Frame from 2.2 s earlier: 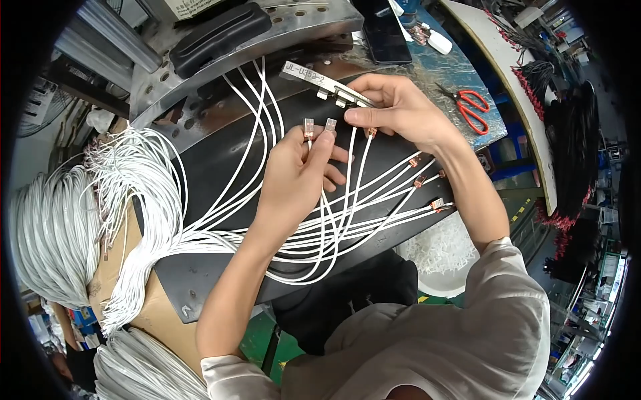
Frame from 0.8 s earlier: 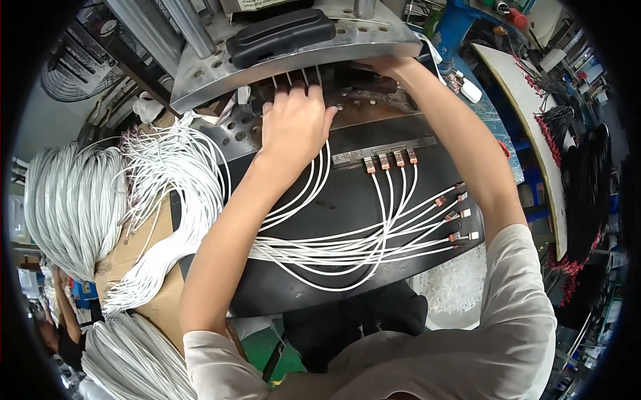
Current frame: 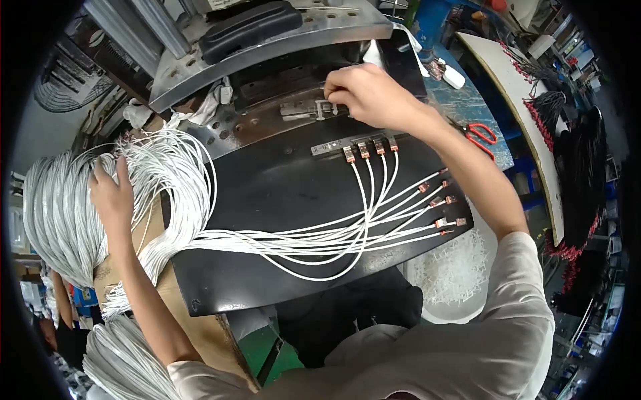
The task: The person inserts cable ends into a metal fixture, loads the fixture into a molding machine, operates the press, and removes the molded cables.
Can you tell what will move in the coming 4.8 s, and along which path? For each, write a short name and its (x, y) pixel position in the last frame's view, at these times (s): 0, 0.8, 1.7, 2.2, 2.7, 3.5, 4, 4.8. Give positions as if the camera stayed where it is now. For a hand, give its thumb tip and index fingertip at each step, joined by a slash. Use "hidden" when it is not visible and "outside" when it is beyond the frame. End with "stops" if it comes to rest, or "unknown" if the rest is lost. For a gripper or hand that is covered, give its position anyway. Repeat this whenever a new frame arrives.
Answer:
metal fixture bar: (314, 109) (335, 108) (335, 108) (335, 108) (335, 108) (335, 108) (335, 108) (352, 103)
bunch of four white cables: (353, 240) (301, 178) (276, 172) stops
bunch of four white cables: hidden (337, 220) (337, 220) (337, 220) (337, 220) (367, 196) (379, 221) (340, 248)
left hand: (121, 161)/(116, 161) (326, 101)/(309, 108) (293, 380)/(308, 329) (266, 308)/(267, 302) (308, 336)/(309, 324) (343, 210)/(337, 204) (427, 176)/(427, 188) (364, 170)/(364, 163)
right hand: (348, 104)/(347, 96) (319, 51)/(318, 47) (429, 334)/(385, 330) (421, 260)/(399, 253) (390, 274)/(367, 271) (428, 183)/(432, 172) (418, 107)/(392, 126) (369, 119)/(368, 126)

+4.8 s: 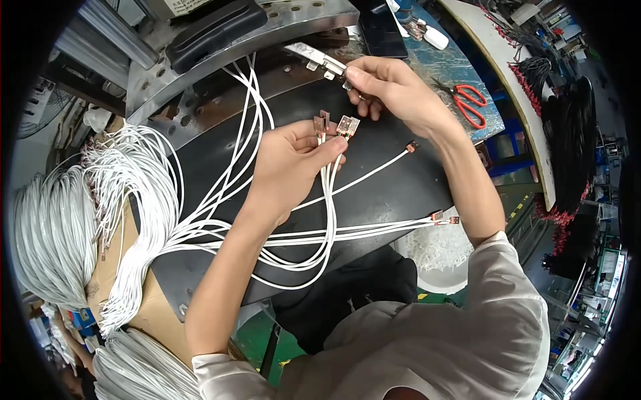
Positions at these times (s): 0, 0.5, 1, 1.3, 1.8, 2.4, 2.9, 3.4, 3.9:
metal fixture bar: (325, 63) (310, 87) (323, 89) (321, 108) (328, 112) (329, 105) (329, 106) (329, 108) (343, 106)
bunch of four white cables: (230, 170) (230, 170) (230, 170) (230, 170) (230, 170) (230, 170) (230, 170) (230, 170) (263, 150)
bunch of four white cables: (327, 230) (333, 231) (336, 235) (338, 235) (342, 234) (337, 225) stops
left hand: (345, 139)/(345, 131) (350, 138)/(345, 135) (350, 148)/(343, 145) (350, 148)/(342, 145) (341, 140)/(336, 140) (296, 107)/(287, 120) (289, 100)/(281, 116) (277, 96)/(262, 97) (276, 61)/(261, 71)
right hand: (347, 80)/(345, 89) (342, 91)/(334, 107) (347, 116)/(340, 107) (346, 129)/(338, 111) (353, 126)/(344, 109) (337, 121)/(332, 96) (348, 117)/(341, 95) (338, 94)/(334, 82) (279, 13)/outside

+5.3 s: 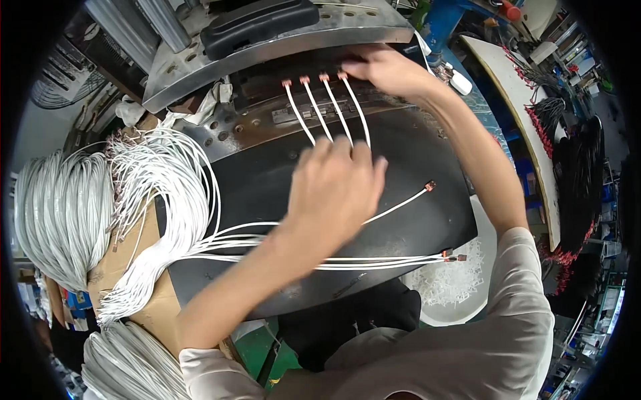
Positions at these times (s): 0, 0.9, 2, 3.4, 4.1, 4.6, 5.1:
metal fixture bar: (314, 112) (314, 112) (314, 112) (314, 112) (357, 133) (339, 112) (333, 120)
bunch of four white cables: (340, 140) (296, 178) (221, 229) stops
bunch of four white cables: (351, 263) (351, 263) (351, 263) (380, 248) (340, 266) (344, 267) (333, 265)
left hand: (379, 167)/(354, 165) (313, 91)/(296, 101) (253, 316)/(253, 308) (442, 184)/(441, 186) (367, 183)/(362, 172) (370, 180)/(366, 179) (357, 165)/(359, 163)
right hand: (340, 68)/(332, 62) (334, 40)/(332, 27) (421, 269)/(400, 258) (439, 115)/(391, 136) (376, 141)/(377, 133) (366, 125)/(360, 136) (365, 134)/(354, 140)

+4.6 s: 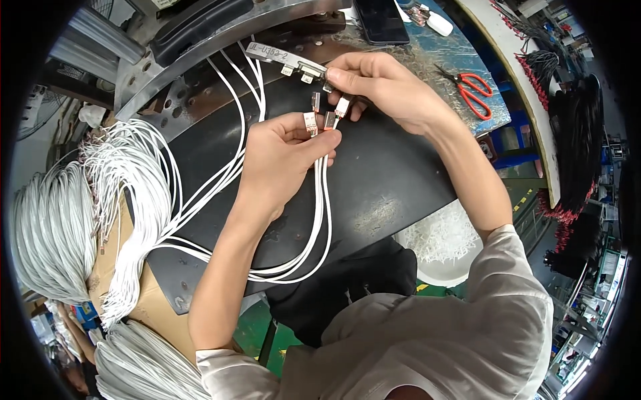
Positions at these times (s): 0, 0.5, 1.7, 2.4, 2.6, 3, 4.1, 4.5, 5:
metal fixture bar: (295, 64) (289, 73) (299, 91) (325, 103) (317, 101) (317, 101) (333, 100) (333, 100) (270, 50)
bunch of four white cables: (225, 172) (225, 172) (225, 172) (225, 172) (225, 172) (225, 172) (179, 180) hidden hidden
bunch of four white cables: (319, 235) (305, 234) (320, 236) (329, 223) (329, 223) (329, 223) (329, 223) (329, 223) (309, 114)
left hand: (338, 133)/(336, 133) (320, 119)/(324, 116) (329, 129)/(329, 134) (273, 94)/(269, 126) (269, 94)/(265, 123) (257, 94)/(250, 116) (163, 219)/(157, 225) (239, 201)/(216, 167) (358, 152)/(327, 145)
right hand: (326, 72)/(324, 86) (326, 82)/(317, 92) (331, 113)/(324, 99) (348, 105)/(341, 85) (332, 115)/(324, 92) (346, 95)/(341, 86) (333, 43)/(331, 30) (411, 114)/(402, 105) (314, 38)/(299, 34)

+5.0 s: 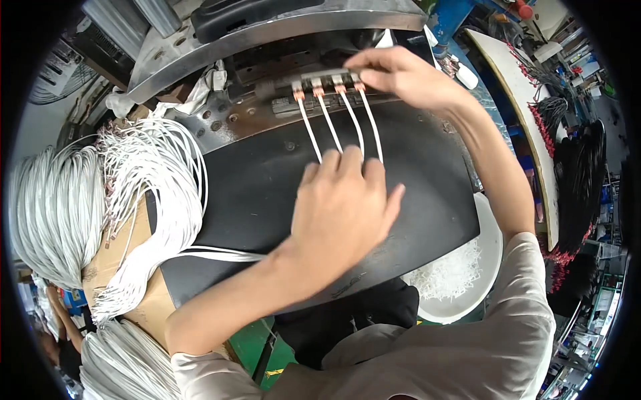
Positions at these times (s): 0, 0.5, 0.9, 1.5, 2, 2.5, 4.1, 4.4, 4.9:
bunch of four white cables: (346, 150) (275, 171) (283, 171) (250, 190) stops
large bundle of white cables: hidden hidden hidden hidden hidden (103, 390) hidden hidden (121, 399)
left hand: (390, 194)/(364, 185) (303, 77)/(287, 83) (319, 69)/(291, 63) (275, 333)/(280, 311) (266, 305)/(265, 296) (135, 375)/(129, 380) unknown
right hand: (361, 78)/(346, 70) (330, 21)/(330, 10) (300, 32)/(298, 17) (413, 289)/(393, 279) (427, 253)/(403, 242) (387, 317)/(363, 299) outside/(250, 372) (515, 388)/(474, 363) (471, 345)/(408, 336)

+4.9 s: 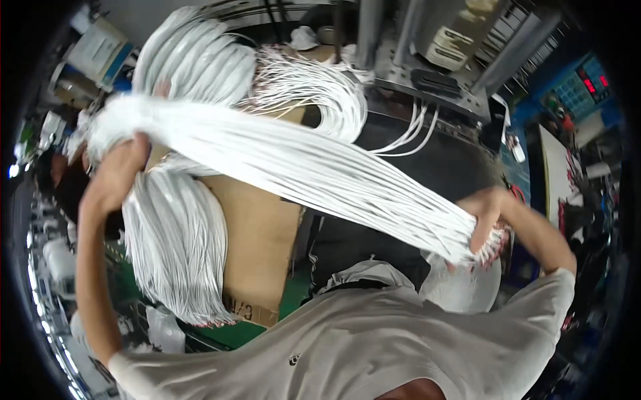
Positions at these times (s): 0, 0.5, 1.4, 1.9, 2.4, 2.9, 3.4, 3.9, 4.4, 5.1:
metal fixture bar: (439, 127) (439, 127) (439, 127) (439, 127) (439, 127) (428, 127) (435, 119) (428, 126) (425, 136) (437, 145)
large bundle of white cables: (301, 170) (358, 174) (408, 178) (419, 179) stops
bunch of four white cables: hidden hidden hidden (427, 155) (450, 174) (407, 192) (409, 194) (409, 195) (411, 197) (433, 183)
left hand: (144, 132)/(149, 147) (338, 173)/(331, 162) (403, 166)/(395, 160) (413, 145)/(410, 142) (480, 168)/(478, 177) (438, 152)/(437, 155) (439, 158)/(438, 160) (437, 156)/(435, 158) (439, 155)/(434, 160) (431, 135)/(419, 131)
right hand: (475, 255)/(437, 254) (496, 199)/(495, 192) (468, 200)/(463, 169) (450, 166)/(450, 162) (507, 136)/(487, 136) (438, 139)/(449, 131) (449, 134)/(441, 139) (446, 139)/(440, 143) (443, 151)/(440, 145) (445, 142)/(441, 124)

